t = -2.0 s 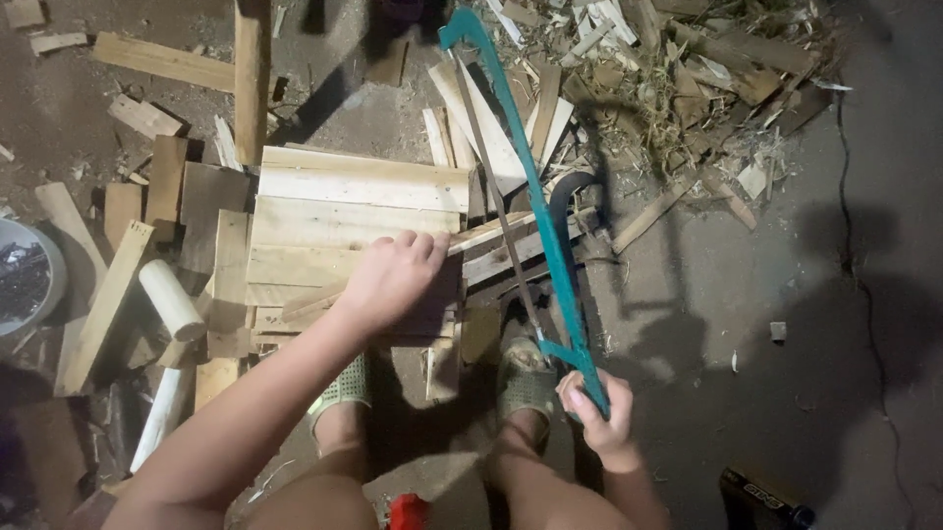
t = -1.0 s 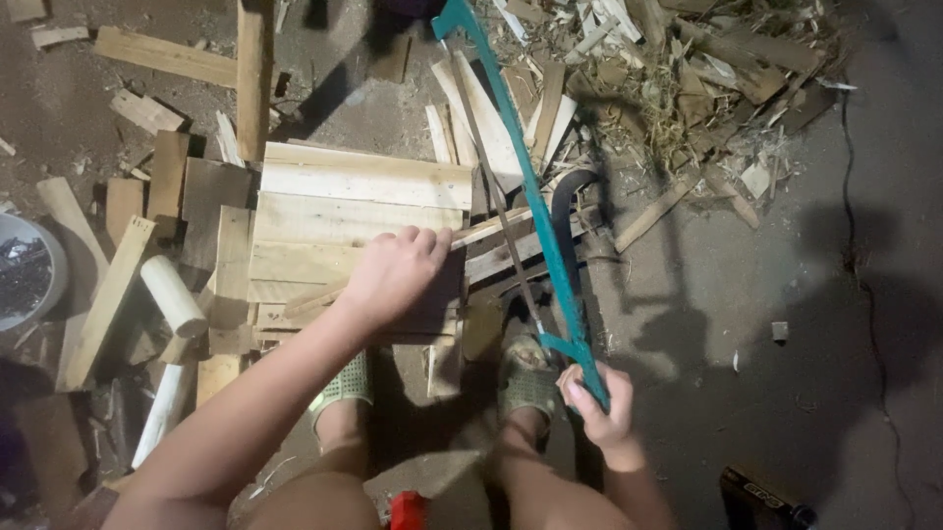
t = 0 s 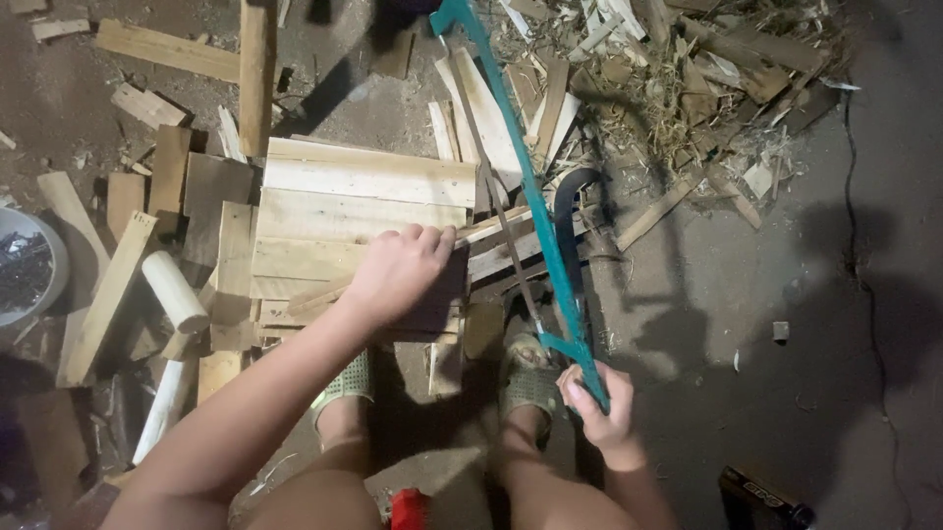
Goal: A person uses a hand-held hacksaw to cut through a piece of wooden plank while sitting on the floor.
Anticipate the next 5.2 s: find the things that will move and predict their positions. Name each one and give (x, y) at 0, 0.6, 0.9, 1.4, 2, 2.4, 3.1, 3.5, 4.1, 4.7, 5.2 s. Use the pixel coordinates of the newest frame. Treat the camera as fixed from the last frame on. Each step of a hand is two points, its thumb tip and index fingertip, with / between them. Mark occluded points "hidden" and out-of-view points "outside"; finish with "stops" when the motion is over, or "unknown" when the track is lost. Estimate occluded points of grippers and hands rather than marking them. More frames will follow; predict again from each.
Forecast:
teal hacksaw: (536, 202) (539, 202) (541, 201) (544, 199) (553, 194) (548, 195) (549, 194) (548, 195) (542, 183) (509, 155) (507, 150)
thin brown wooden plank: (418, 256) (420, 255) (419, 256) (422, 255) (421, 254) (422, 254) (421, 253) (421, 254) (417, 250) (414, 238) (412, 232)
left hand: (432, 255)/(440, 220) (432, 255)/(439, 224) (434, 254)/(437, 227) (434, 252)/(439, 224) (437, 250)/(438, 227) (437, 251)/(439, 225) (437, 250)/(439, 225) (438, 251)/(441, 224) (430, 242)/(439, 219) (430, 244)/(424, 207) (436, 256)/(413, 217)
right hand: (571, 388)/(568, 394) (572, 387)/(569, 394) (573, 385)/(568, 392) (573, 385)/(568, 390) (575, 385)/(574, 393) (574, 386)/(572, 392) (574, 384)/(572, 393) (575, 385)/(573, 393) (574, 363)/(574, 386) (551, 321)/(555, 343) (549, 309)/(552, 334)

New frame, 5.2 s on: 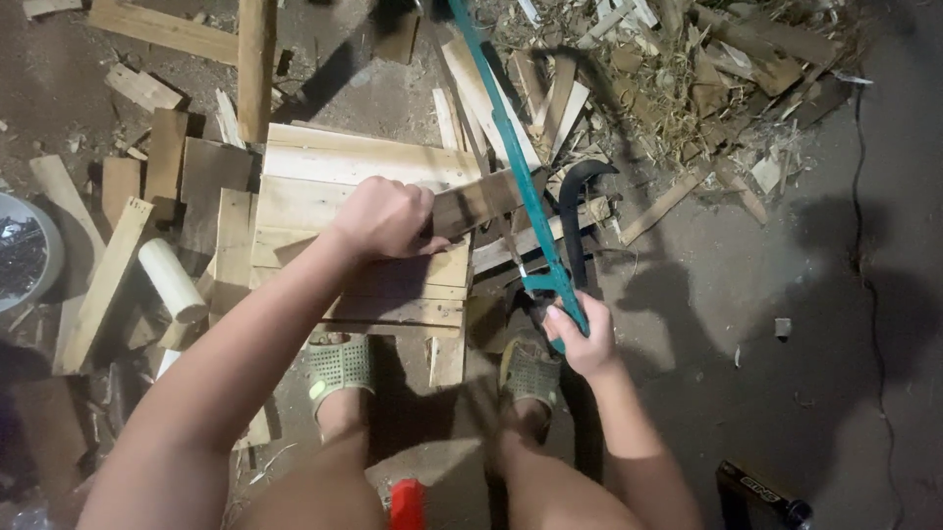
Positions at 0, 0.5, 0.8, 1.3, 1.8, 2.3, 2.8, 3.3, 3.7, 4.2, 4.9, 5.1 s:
teal hacksaw: (510, 141) (501, 139) (503, 138) (504, 138) (505, 143) (520, 174) (508, 163) (447, 91) (466, 104) (514, 163) (494, 143) (552, 222)
left hand: (435, 248)/(412, 208) (430, 243)/(410, 211) (442, 239)/(440, 209) (447, 239)/(460, 198) stops
right hand: (549, 304)/(552, 330) (550, 298)/(554, 325) (552, 294)/(557, 324) (554, 290)/(562, 325) (557, 283)/(568, 321) (581, 325)/(588, 367) (570, 303)/(578, 344) (525, 222)/(536, 255) (531, 236)/(538, 264) (577, 304)/(585, 339) (547, 270)/(555, 302) (609, 357)/(616, 391)

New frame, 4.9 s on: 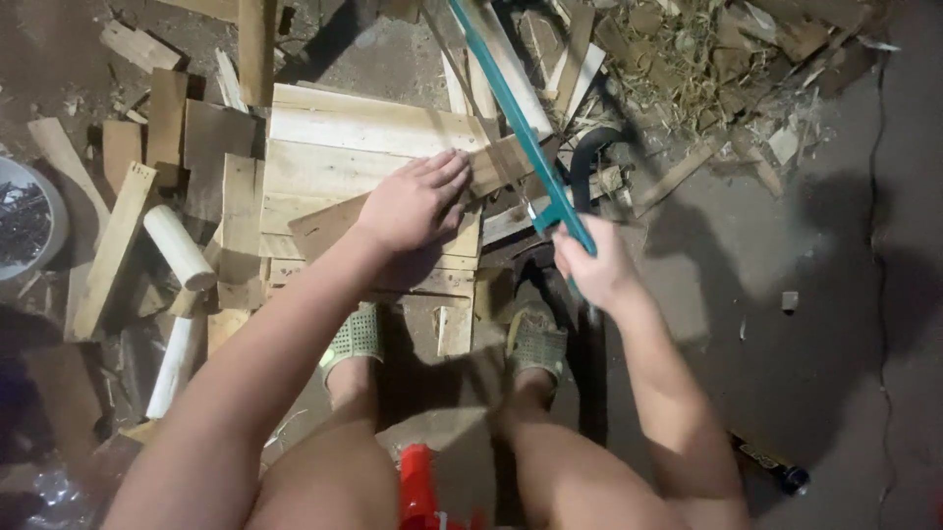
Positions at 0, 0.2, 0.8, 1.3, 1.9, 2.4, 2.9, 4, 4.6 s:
teal hacksaw: (507, 100) (565, 186) (550, 196) (552, 190) (539, 181) (588, 126) (612, 143) (570, 158) (558, 136)
thin brown wooden plank: (420, 196) (420, 192) (425, 198) (422, 193) (420, 197) (412, 200) (411, 198) (425, 214) (403, 180)
left hand: (462, 204)/(472, 164) (460, 204)/(471, 161) (458, 210)/(472, 168) (458, 209)/(470, 167) (459, 212)/(467, 166) (455, 214)/(434, 151) (447, 214)/(435, 156) (444, 221)/(469, 176) (453, 195)/(444, 127)
right hand: (559, 236)/(567, 268) (621, 324)/(628, 358) (614, 343)/(618, 372) (619, 346)/(622, 375) (613, 337)/(608, 349) (596, 310)/(591, 334) (606, 343)/(606, 348) (588, 350)/(591, 361) (574, 321)/(578, 344)

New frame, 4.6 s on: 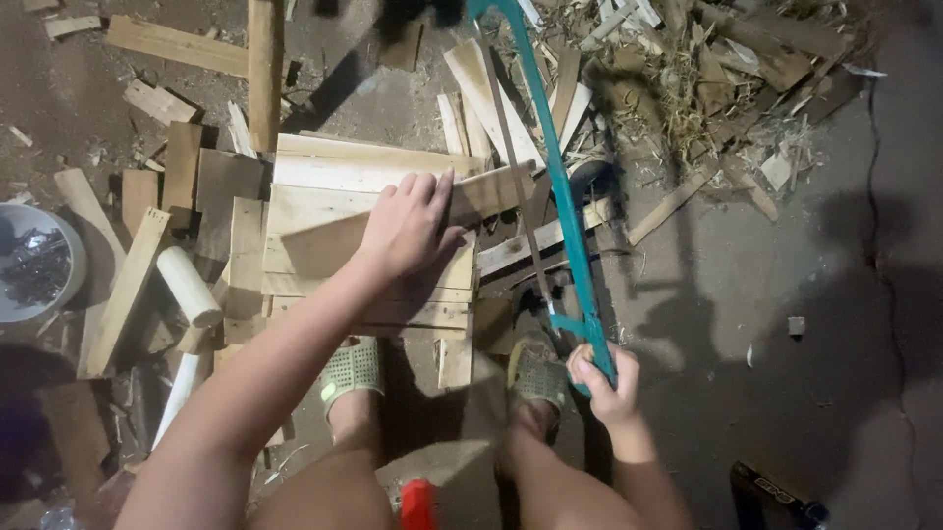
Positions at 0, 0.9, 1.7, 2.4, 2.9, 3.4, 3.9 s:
teal hacksaw: (557, 177) (533, 142) (529, 148) (524, 150) (551, 207) (523, 140) (537, 151)
right hand: (578, 356)/(583, 379) (564, 294)/(568, 325) (559, 287)/(564, 320) (561, 278)/(569, 313) (607, 365)/(608, 381) (562, 273)/(565, 298) (572, 298)/(572, 326)

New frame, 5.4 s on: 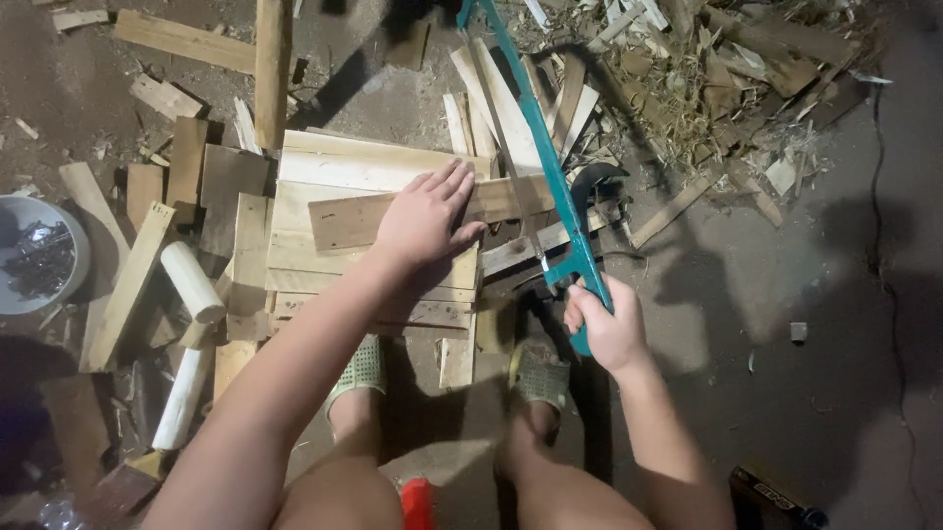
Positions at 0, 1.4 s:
teal hacksaw: (544, 147) (575, 206)
right hand: (572, 287)/(577, 326) (632, 352)/(626, 373)

